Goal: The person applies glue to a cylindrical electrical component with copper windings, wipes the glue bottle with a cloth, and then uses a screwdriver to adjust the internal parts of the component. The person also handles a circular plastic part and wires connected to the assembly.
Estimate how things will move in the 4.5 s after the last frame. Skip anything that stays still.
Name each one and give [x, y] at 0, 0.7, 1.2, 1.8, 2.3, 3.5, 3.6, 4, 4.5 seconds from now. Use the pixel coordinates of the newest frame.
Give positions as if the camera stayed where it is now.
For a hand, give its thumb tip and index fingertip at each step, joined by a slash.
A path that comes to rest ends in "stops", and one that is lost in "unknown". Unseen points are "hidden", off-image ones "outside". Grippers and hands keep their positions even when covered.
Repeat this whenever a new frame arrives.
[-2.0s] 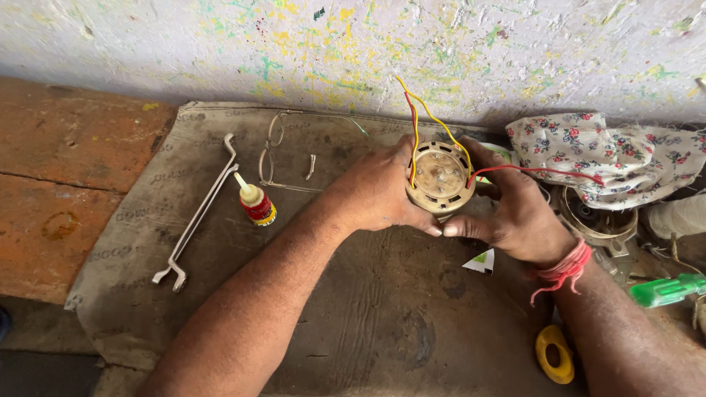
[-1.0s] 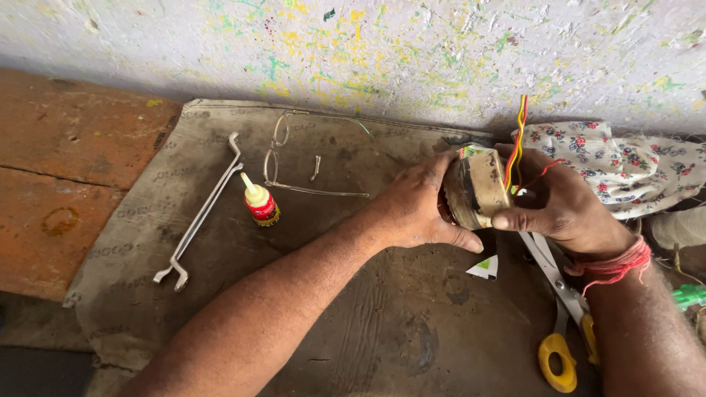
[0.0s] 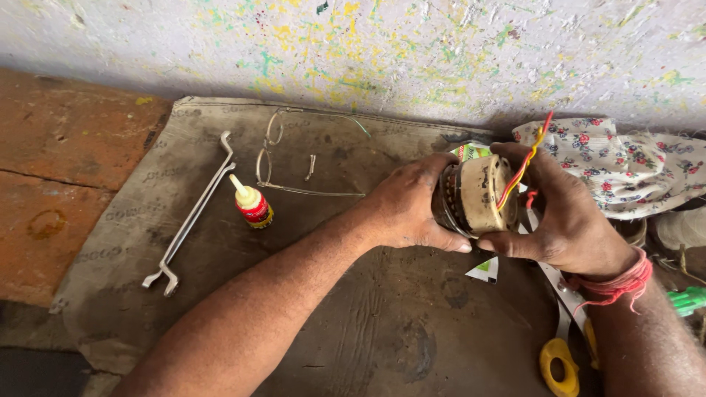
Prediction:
cylindrical motor stator with copper windings and wires: [477, 195] [474, 201] [476, 200] [474, 178] [457, 176] [470, 175] [480, 173] [476, 175] [462, 168]
left hand: [464, 251]/[462, 161] [463, 259]/[465, 161] [471, 258]/[458, 150] [488, 228]/[465, 130] [467, 180]/[450, 137] [434, 150]/[453, 137] [437, 150]/[454, 135] [441, 147]/[448, 159] [423, 127]/[438, 165]
right hand: [482, 248]/[495, 150] [486, 255]/[487, 152] [497, 243]/[489, 163] [508, 199]/[512, 134] [496, 215]/[501, 138] [514, 196]/[501, 148] [546, 175]/[500, 149] [542, 162]/[485, 158] [533, 164]/[470, 179]

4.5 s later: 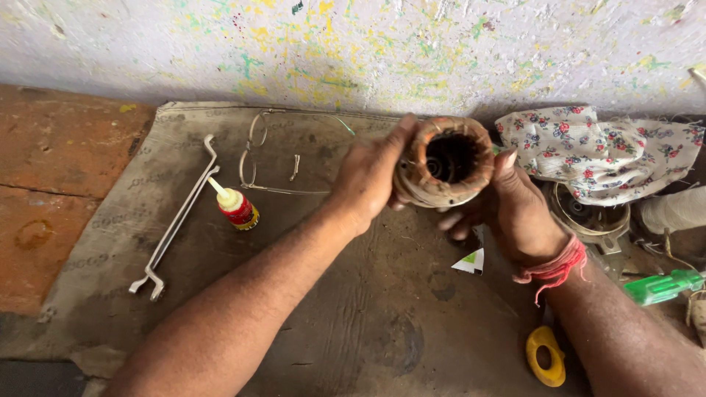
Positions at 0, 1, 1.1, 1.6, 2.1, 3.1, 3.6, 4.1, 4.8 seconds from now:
cylindrical motor stator with copper windings and wires: [445, 162] [411, 133] [422, 143] [432, 164] [446, 192] [443, 194] [431, 178] [434, 174] [437, 169]
small red and yellow glue bottle: [236, 206] [236, 206] [236, 206] [236, 206] [236, 206] [236, 206] [236, 206] [236, 206] [241, 169]
left hand: [402, 124]/[422, 160] [353, 104]/[402, 109] [363, 104]/[410, 118] [396, 123]/[410, 153] [437, 162]/[419, 173] [444, 157]/[416, 163] [414, 132]/[408, 166] [415, 127]/[408, 146] [406, 123]/[407, 144]
right hand: [512, 154]/[454, 173] [438, 216]/[426, 173] [438, 208]/[421, 190] [504, 159]/[482, 145] [457, 198]/[454, 149] [449, 199]/[453, 151] [482, 170]/[494, 130] [226, 243]/[246, 174] [245, 201]/[249, 165]

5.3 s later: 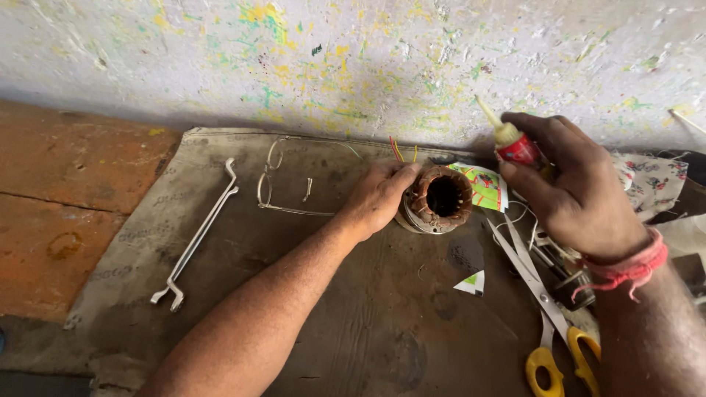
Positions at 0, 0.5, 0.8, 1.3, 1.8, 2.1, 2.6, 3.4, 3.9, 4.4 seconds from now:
small red and yellow glue bottle: [518, 149] [548, 181] [507, 185] [483, 194] [479, 191] [478, 191] [475, 194] [481, 195] [475, 202] [473, 203]
left hand: [415, 165]/[421, 183] [414, 172]/[422, 174] [415, 170]/[423, 176] [413, 171]/[424, 174] [414, 171]/[426, 179] [413, 171]/[426, 178] [413, 170]/[427, 179] [409, 180]/[410, 158] stops
right hand: [504, 164]/[506, 116] [526, 203]/[547, 159] [500, 207]/[510, 157] [483, 211]/[492, 173] [477, 206]/[491, 172] [478, 204]/[488, 171] [473, 207]/[486, 174] [484, 213]/[484, 167] [475, 221]/[476, 177] [476, 224]/[476, 180]

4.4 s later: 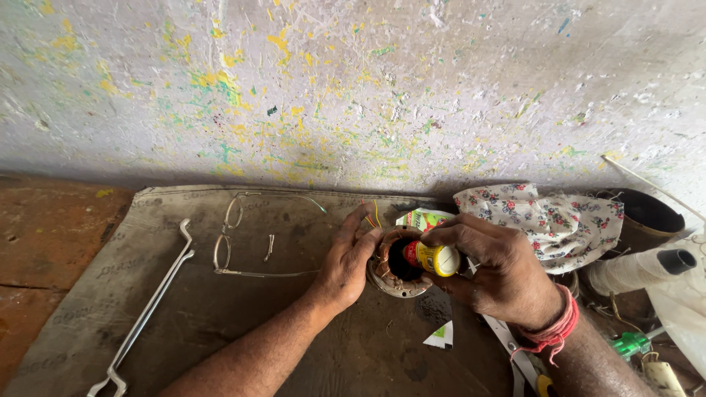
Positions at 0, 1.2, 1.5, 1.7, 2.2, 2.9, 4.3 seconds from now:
cylindrical motor stator with copper windings and wires: [399, 262] [402, 263] [403, 258] [398, 254] [394, 261] [358, 220] [376, 280]
small red and yellow glue bottle: [430, 257] [433, 259] [461, 240] [514, 200] [485, 197] [454, 258] [447, 253]
metal rotor with shaft: [535, 337] [535, 337] [535, 337] [535, 337] [535, 337] hidden [549, 353]
left hand: [372, 234]/[369, 208] [374, 236]/[367, 206] [372, 231]/[360, 195] [368, 227]/[352, 180] [378, 233]/[348, 173] [326, 190]/[295, 160] [376, 244]/[370, 237]
right hand: [433, 281]/[428, 239] [433, 280]/[432, 241] [475, 260]/[471, 216] [525, 212]/[531, 192] [489, 205]/[494, 171] [448, 268]/[444, 241] [529, 357]/[550, 322]

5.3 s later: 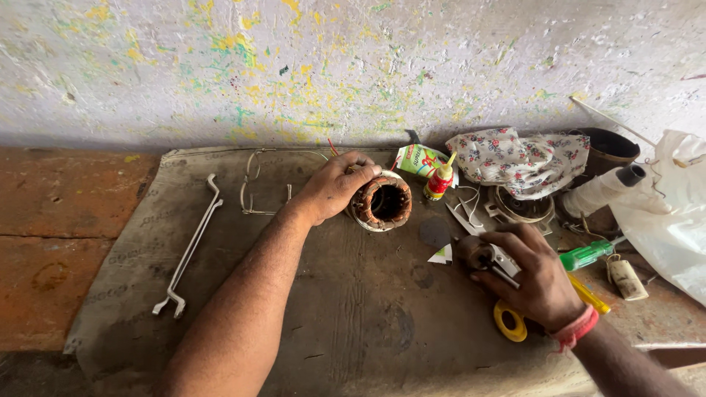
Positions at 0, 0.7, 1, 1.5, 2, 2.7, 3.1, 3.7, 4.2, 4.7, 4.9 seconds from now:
cylindrical motor stator with copper windings and wires: [381, 202] [382, 200] [382, 201] [384, 204] [392, 203] [399, 208] stops
metal rotor with shaft: [480, 256] [487, 258] [485, 256] [483, 254] [433, 224] [419, 219] [417, 219] [414, 217] [414, 214] [414, 208] [407, 200]
left hand: [376, 167]/[376, 174] [379, 168]/[377, 173] [379, 168]/[378, 173] [380, 172]/[379, 168] [393, 175]/[380, 173] [410, 188]/[385, 172] [409, 187]/[385, 170] [407, 187]/[385, 170] [407, 187]/[385, 174] [399, 175]/[382, 165] [393, 169]/[397, 182]
right hand: [480, 275]/[487, 238] [508, 285]/[522, 282] [506, 279]/[514, 272] [513, 271]/[528, 279] [464, 241]/[480, 250] [439, 234]/[454, 242] [431, 231]/[448, 241] [427, 229]/[443, 235] [419, 226]/[430, 227] [427, 215]/[438, 214] [429, 200]/[440, 197]

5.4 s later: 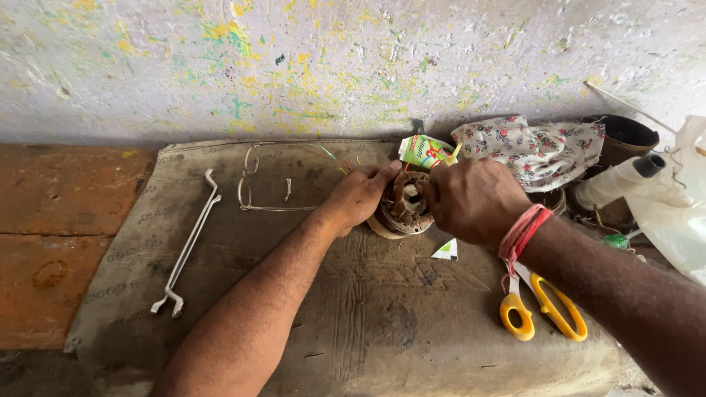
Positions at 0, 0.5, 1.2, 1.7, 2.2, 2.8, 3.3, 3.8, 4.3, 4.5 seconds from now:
yellow-handled scissors: [521, 273] [516, 262] [568, 254] [518, 212] [497, 216] [443, 207] [441, 201] [471, 196] [464, 189] [457, 191]
left hand: [395, 163]/[402, 182] [406, 184]/[400, 175] [399, 187]/[399, 175] [399, 187]/[399, 173] [401, 188]/[403, 171] [404, 193]/[405, 170] [399, 190]/[404, 169] [397, 191]/[399, 166] stops
right hand: [426, 186]/[450, 196] [501, 268]/[519, 254] [549, 265]/[549, 228] [507, 218]/[516, 205] [489, 229]/[489, 220] [441, 215]/[445, 209] [446, 212]/[453, 203] [461, 176]/[465, 176] [461, 186]/[462, 181] [455, 193]/[458, 186]

